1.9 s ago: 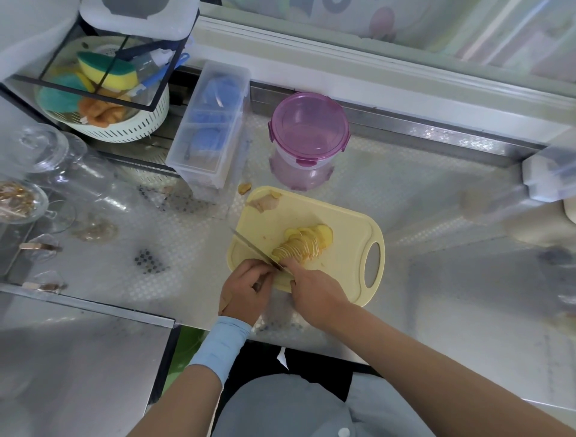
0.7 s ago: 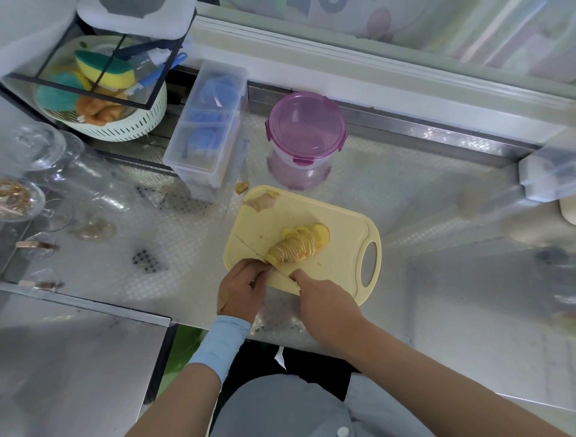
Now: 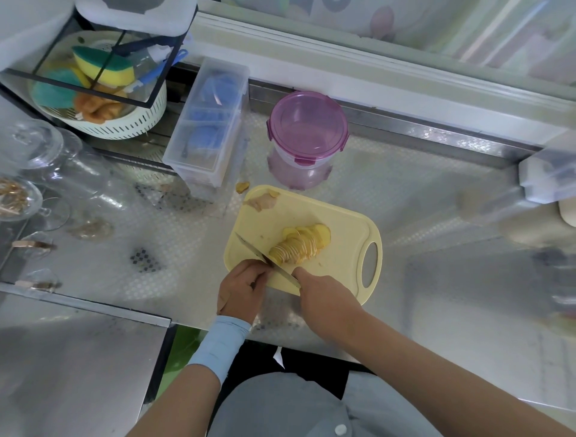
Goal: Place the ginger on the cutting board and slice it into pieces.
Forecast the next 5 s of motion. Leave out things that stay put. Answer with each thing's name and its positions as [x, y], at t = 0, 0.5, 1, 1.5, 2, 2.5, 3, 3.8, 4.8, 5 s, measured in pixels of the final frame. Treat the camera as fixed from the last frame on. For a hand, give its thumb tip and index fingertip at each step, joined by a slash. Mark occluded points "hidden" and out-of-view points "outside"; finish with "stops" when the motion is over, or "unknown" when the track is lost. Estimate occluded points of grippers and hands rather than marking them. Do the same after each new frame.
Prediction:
black-handled cleaver: [269, 261] [266, 258] [265, 254] [281, 239] [291, 215] [331, 215] [340, 216] [345, 221] stops
row of ginger slices: [292, 249] [291, 248] [293, 245] [293, 249] [293, 249] [293, 249] [293, 249] [280, 264] [287, 264] [289, 261]
ginger end piece: hidden hidden hidden [253, 255] [252, 251] [274, 192] hidden hidden hidden hidden
left hand: [264, 269]/[271, 270] [264, 270]/[270, 270] [267, 271]/[271, 269] [253, 259]/[253, 257] [254, 253]/[253, 249] [267, 194]/[273, 187] [280, 209]/[290, 195] [248, 214]/[252, 202] [248, 207]/[249, 198] [291, 263]/[286, 223]
right hand: [316, 295]/[301, 285] [311, 291]/[295, 275] [300, 281]/[287, 264] [302, 267]/[307, 280] [307, 238]/[309, 251] [361, 242]/[356, 231] [371, 249]/[361, 239] [298, 262]/[286, 227] [304, 226]/[280, 215] [322, 248]/[292, 231]

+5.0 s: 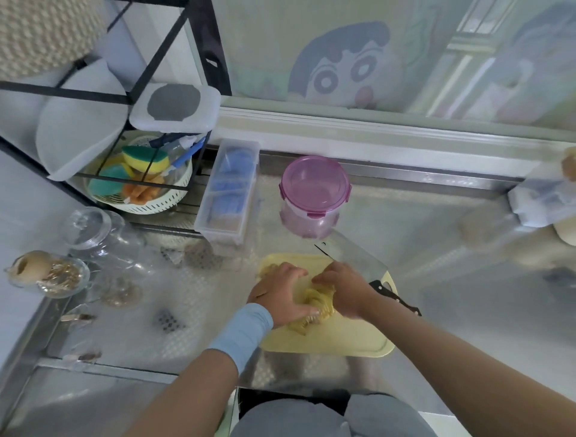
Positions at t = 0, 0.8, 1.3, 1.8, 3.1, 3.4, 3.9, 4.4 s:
row of ginger slices: [313, 308] [325, 311] [309, 312] [303, 312] [324, 268] [324, 268] [306, 261] [312, 265]
stack of wide ginger slices: hidden [342, 306] [326, 305] [318, 307] [341, 312] [333, 315] stops
left hand: [317, 310]/[307, 272] [327, 336]/[330, 282] [309, 339]/[311, 281] [299, 330]/[302, 297] [337, 327]/[342, 294] [327, 305]/[329, 282] [289, 271]/[294, 249] [304, 279]/[308, 262]
right hand: [343, 292]/[312, 278] [348, 320]/[343, 292] [322, 315]/[326, 291] [311, 318]/[314, 296] [349, 321]/[341, 294] [346, 304]/[345, 281] [318, 272]/[317, 264] [354, 285]/[336, 269]

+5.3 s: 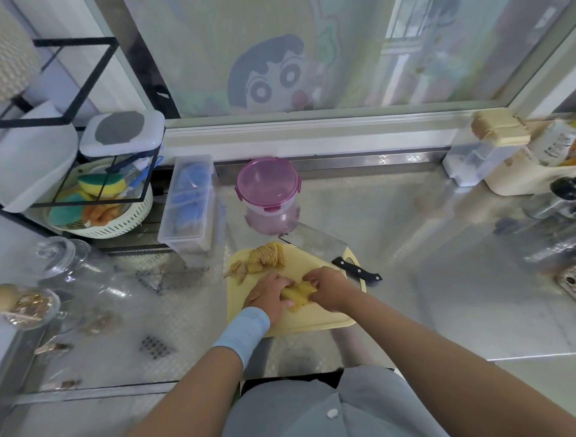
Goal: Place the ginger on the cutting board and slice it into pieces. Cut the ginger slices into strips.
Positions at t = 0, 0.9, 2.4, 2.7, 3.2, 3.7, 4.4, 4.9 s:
stack of wide ginger slices: [299, 293] [304, 293] [293, 301] [294, 303] [298, 302] [289, 306] stops
left hand: [291, 298]/[294, 281] [305, 302]/[303, 275] [287, 311]/[284, 290] [294, 313]/[289, 291] [300, 310]/[294, 284] [284, 324]/[280, 289] [266, 272]/[265, 243] [267, 265]/[258, 237]
right hand: [313, 296]/[303, 279] [308, 299]/[304, 279] [302, 310]/[297, 281] [298, 309]/[300, 287] [302, 309]/[300, 287] [297, 313]/[290, 282] [290, 270]/[288, 247] [285, 257]/[281, 238]

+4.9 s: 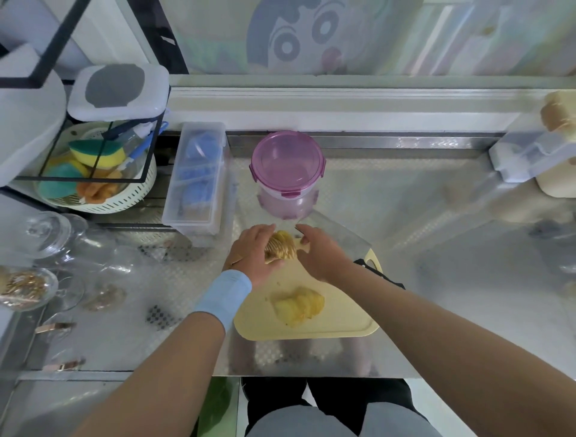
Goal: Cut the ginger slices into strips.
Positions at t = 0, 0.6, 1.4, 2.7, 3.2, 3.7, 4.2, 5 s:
black-handled cleaver: [342, 240] [352, 242] [317, 290] [310, 295] [314, 294] [309, 289] [314, 296] [317, 300]
stack of wide ginger slices: [299, 305] [307, 302] [317, 309] [311, 312] stops
left hand: [280, 258]/[273, 226] [310, 313]/[309, 290] [310, 318]/[319, 309] [297, 322]/[322, 303] [302, 310]/[323, 291] [315, 310]/[326, 302] [302, 310]/[321, 290] [298, 311]/[319, 291]
right hand: [301, 251]/[297, 228] [378, 282]/[373, 256] [349, 319]/[337, 299] [354, 346]/[335, 314] [356, 346]/[339, 317] [350, 337]/[332, 309] [355, 342]/[338, 316] [353, 346]/[343, 321]

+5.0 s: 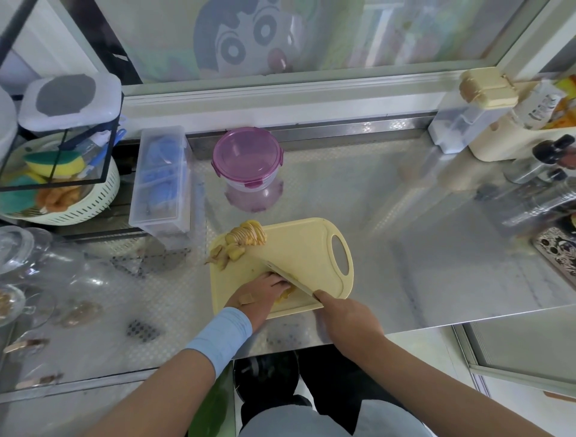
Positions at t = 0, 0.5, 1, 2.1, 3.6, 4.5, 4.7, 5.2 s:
black-handled cleaver: [291, 278] [290, 278] [290, 277] [288, 276] [287, 279] [283, 275] stops
left hand: [272, 290]/[291, 268] [272, 287]/[289, 268] [281, 283]/[297, 267] [274, 298]/[288, 278] [266, 326]/[285, 297] [269, 295]/[287, 278] [269, 304]/[287, 284] [263, 317]/[284, 291]
right hand: [327, 312]/[315, 292] [332, 314]/[314, 292] [331, 312]/[315, 294] [328, 308]/[314, 294] [330, 309]/[315, 298] [327, 304]/[314, 296] [325, 303]/[313, 295] [321, 302]/[311, 296]

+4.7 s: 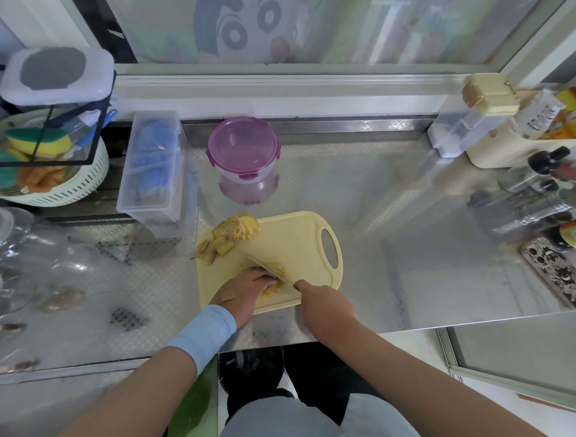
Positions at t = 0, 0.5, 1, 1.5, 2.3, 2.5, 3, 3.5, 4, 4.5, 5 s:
left hand: [258, 299]/[277, 280] [251, 312]/[273, 286] [258, 292]/[276, 279] [258, 292]/[277, 275] [253, 308]/[274, 285] [252, 328]/[275, 302] [263, 283]/[274, 275] [257, 293]/[275, 276] [252, 319]/[273, 292] [252, 310]/[273, 287] [260, 287]/[276, 273]
right hand: [314, 301]/[303, 292] [310, 300]/[301, 293] [307, 298]/[295, 290] [310, 299]/[299, 291] [311, 299]/[300, 291] [317, 302]/[306, 296] [305, 292]/[293, 284] [312, 295]/[300, 288] [317, 302]/[306, 293] [309, 295]/[299, 291] [307, 294]/[298, 289]

